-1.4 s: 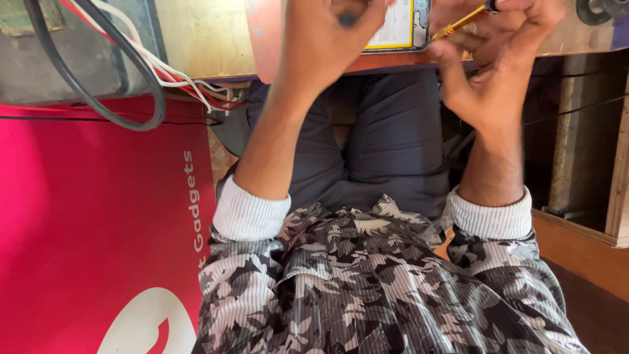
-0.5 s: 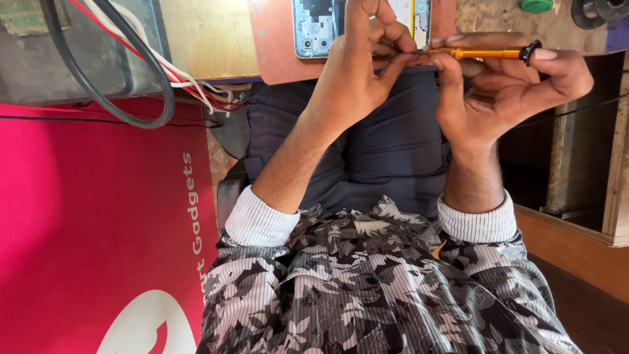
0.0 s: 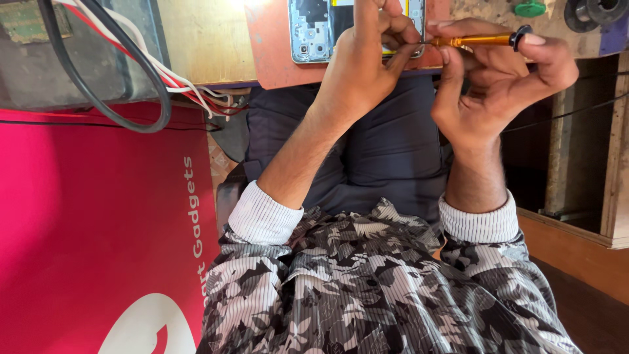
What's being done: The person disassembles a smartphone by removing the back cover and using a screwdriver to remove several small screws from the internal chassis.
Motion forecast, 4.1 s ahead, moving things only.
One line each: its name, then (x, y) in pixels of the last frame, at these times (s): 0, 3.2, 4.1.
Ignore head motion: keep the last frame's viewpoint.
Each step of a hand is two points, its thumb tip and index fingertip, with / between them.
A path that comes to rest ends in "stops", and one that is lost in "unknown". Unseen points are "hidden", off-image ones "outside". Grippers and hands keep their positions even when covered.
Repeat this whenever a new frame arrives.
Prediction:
orange precision screwdriver with black cap: (477, 40) (452, 7) (497, 22)
right hand: (443, 42)/(513, 42) (451, 26)/outside (455, 30)/(560, 23)

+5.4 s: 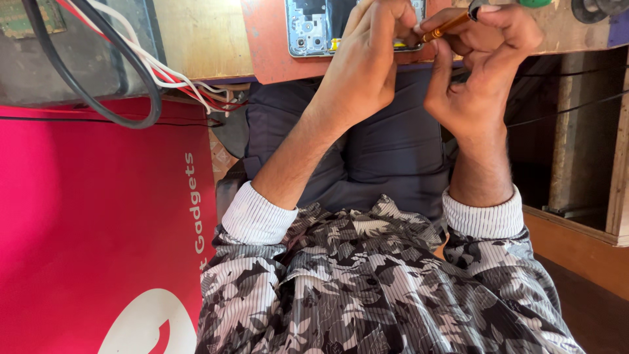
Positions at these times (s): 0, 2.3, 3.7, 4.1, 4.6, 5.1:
orange precision screwdriver with black cap: (450, 25) (452, 27) (452, 44) (469, 31) (465, 122) (449, 112)
left hand: (388, 50)/(407, 3) (334, 6)/outside (275, 21)/(266, 21) (353, 84)/(335, 53) (397, 111)/(374, 83) (398, 104)/(378, 80)
right hand: (435, 41)/(484, 20) (423, 42)/(486, 16) (429, 59)/(482, 46) (447, 45)/(515, 27) (428, 107)/(499, 136) (422, 99)/(481, 124)

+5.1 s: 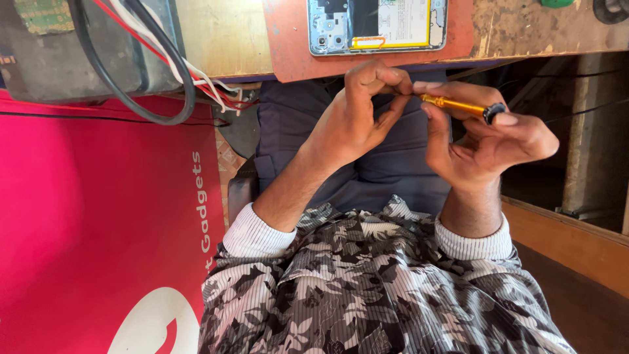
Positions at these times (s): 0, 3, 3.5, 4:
orange precision screwdriver with black cap: (460, 105) hidden hidden (445, 121)
left hand: (406, 99)/(387, 73) outside (363, 88)/(341, 73) (374, 115)/(345, 98)

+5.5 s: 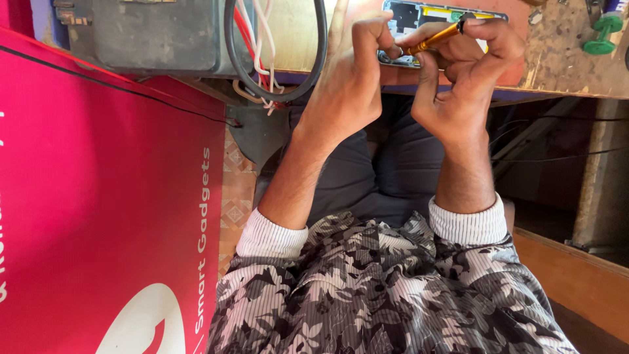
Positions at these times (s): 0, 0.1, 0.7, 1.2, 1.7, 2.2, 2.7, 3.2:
orange precision screwdriver with black cap: (435, 38) (434, 40) (430, 40) (435, 44) (430, 46) (435, 42) (531, 117) (525, 117)
left hand: (371, 69)/(381, 33) (373, 68)/(382, 35) (379, 56)/(376, 30) (368, 40)/(362, 35) (358, 29)/(350, 26) (373, 37)/(370, 23) (452, 99)/(447, 85) (454, 106)/(443, 88)
right hand: (423, 54)/(467, 30) (423, 56)/(465, 27) (402, 54)/(458, 31) (398, 56)/(465, 22) (393, 53)/(456, 30) (404, 57)/(469, 29) (499, 108)/(603, 129) (498, 110)/(579, 124)

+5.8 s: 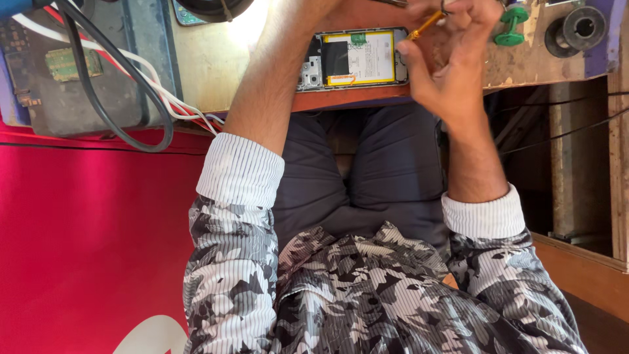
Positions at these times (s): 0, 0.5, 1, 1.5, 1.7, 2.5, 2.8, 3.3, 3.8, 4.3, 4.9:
orange precision screwdriver with black cap: (429, 23) (432, 16) (437, 22) (490, 87) (464, 122) (461, 110) (462, 107) (457, 101) (457, 68) (440, 16) (436, 6)
right hand: (405, 35)/(453, 11) (416, 33)/outside (409, 33)/(463, 14) (449, 88)/(536, 86) (432, 119)/(510, 125) (435, 108)/(494, 113) (439, 106)/(502, 110) (433, 105)/(490, 106) (431, 77)/(494, 65) (437, 33)/(470, 10) (420, 28)/outside

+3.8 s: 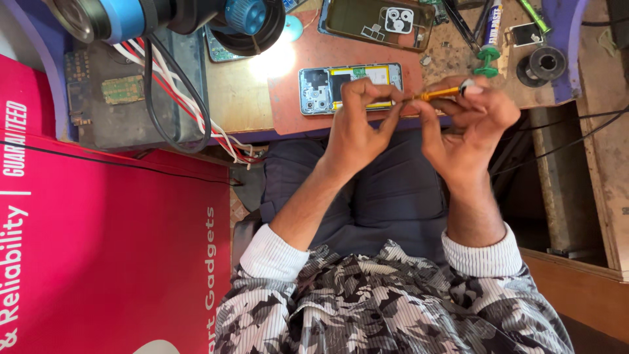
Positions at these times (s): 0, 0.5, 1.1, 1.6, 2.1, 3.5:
orange precision screwdriver with black cap: (441, 92) (425, 50) (420, 42) (427, 37) (434, 32) (497, 45)
left hand: (400, 105)/(373, 91) (395, 83)/(394, 47) (387, 84)/(383, 48) (394, 108)/(360, 58) (397, 106)/(361, 62) unknown
right hand: (420, 101)/(471, 89) (424, 64)/(449, 45) (409, 61)/(443, 33) (406, 50)/(447, 13) (411, 39)/(463, 2) (472, 55)/(552, 35)

